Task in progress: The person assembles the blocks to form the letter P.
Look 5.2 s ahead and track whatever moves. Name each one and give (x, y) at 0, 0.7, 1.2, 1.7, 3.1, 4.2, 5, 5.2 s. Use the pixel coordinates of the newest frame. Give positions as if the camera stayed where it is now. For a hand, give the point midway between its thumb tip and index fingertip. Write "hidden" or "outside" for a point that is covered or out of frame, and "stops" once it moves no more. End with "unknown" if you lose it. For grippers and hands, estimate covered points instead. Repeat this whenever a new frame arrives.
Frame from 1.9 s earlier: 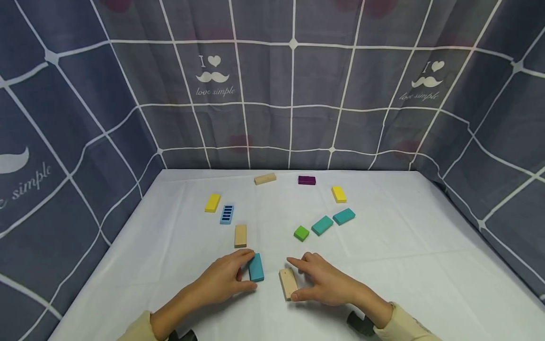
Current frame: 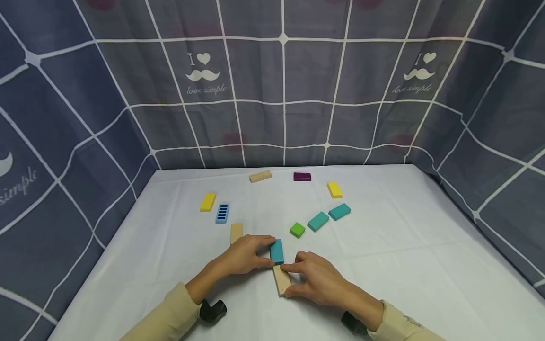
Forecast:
plain wooden block: (236, 232) (236, 232) (236, 232) (236, 232) (245, 227) (275, 227) stops
left hand: (273, 255) (275, 253) (275, 253) (275, 253) (241, 230) (273, 228) stops
right hand: (280, 284) (279, 283) (277, 278) (277, 272) stops

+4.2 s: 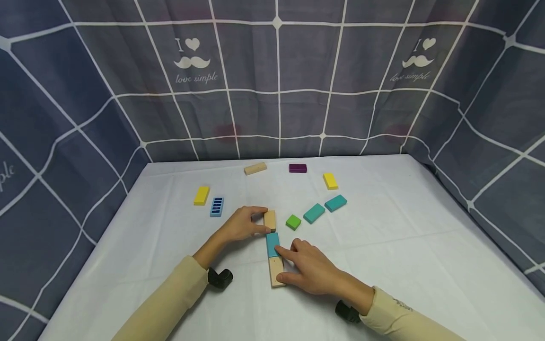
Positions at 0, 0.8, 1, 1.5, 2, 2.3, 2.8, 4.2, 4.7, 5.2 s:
blue striped block: (217, 207) (217, 207) (217, 207) (217, 207) (217, 207) (217, 207) (217, 207) (255, 196) (265, 202) (267, 204)
left hand: (268, 222) (266, 224) (266, 223) (266, 223) (266, 223) (259, 214) (212, 200) (252, 197) (265, 203) (266, 205)

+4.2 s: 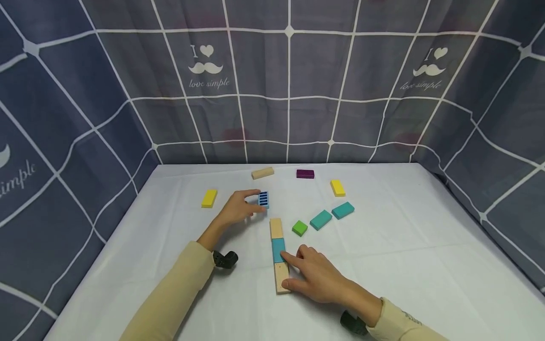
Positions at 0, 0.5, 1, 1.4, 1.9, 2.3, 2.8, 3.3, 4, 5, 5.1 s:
blue striped block: (263, 200) (274, 207) stops
yellow block: (209, 198) (209, 198) (209, 198) (209, 198) (209, 198) (209, 198) (209, 198) (209, 198) (209, 198) (271, 191) (272, 192)
left hand: (260, 201) (273, 207) (273, 210) (272, 210) (272, 209) (270, 209) (269, 210) (245, 189) (203, 199) (269, 192) (269, 193)

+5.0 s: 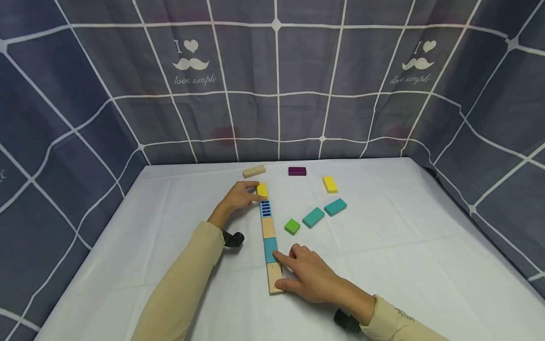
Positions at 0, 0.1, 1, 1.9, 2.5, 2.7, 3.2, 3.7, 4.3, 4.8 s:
narrow wooden bar: (254, 171) (254, 171) (254, 171) (254, 171) (254, 171) (254, 171) (250, 172) (251, 173) (277, 179) (275, 183)
left hand: (260, 191) (260, 192) (264, 191) (269, 224) stops
right hand: (271, 273) (271, 273) (273, 272) (272, 263) (258, 175) (252, 170) (251, 169) (255, 173) (281, 179) (279, 181)

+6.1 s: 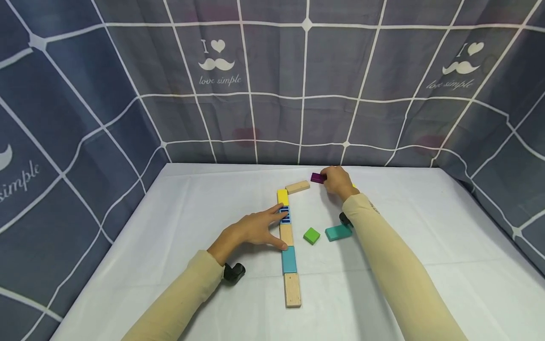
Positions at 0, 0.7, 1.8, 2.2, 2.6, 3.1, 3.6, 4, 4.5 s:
yellow block: (353, 192) (353, 192) (353, 192) (353, 192) (353, 192) (354, 192) (340, 193) stops
right hand: (324, 178) (324, 185) (323, 186) (338, 187) (353, 190) (351, 192) (339, 193) stops

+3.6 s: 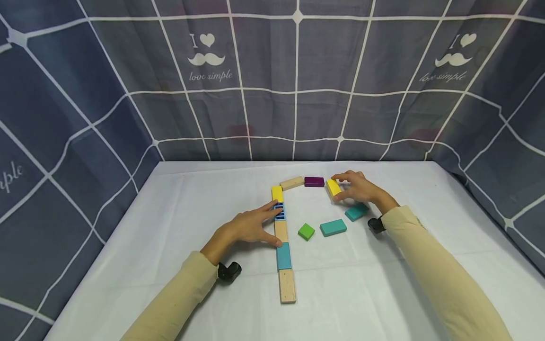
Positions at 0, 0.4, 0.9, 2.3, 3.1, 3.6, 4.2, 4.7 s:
teal block: (357, 211) (357, 211) (357, 211) (332, 207) (329, 203) stops
teal block: (333, 227) (333, 227) (333, 227) (333, 227) (333, 227) (331, 227) (308, 206) (307, 204)
right hand: (333, 189) (333, 189) (331, 188) (331, 211) (329, 203) (334, 231) (309, 209) (308, 207)

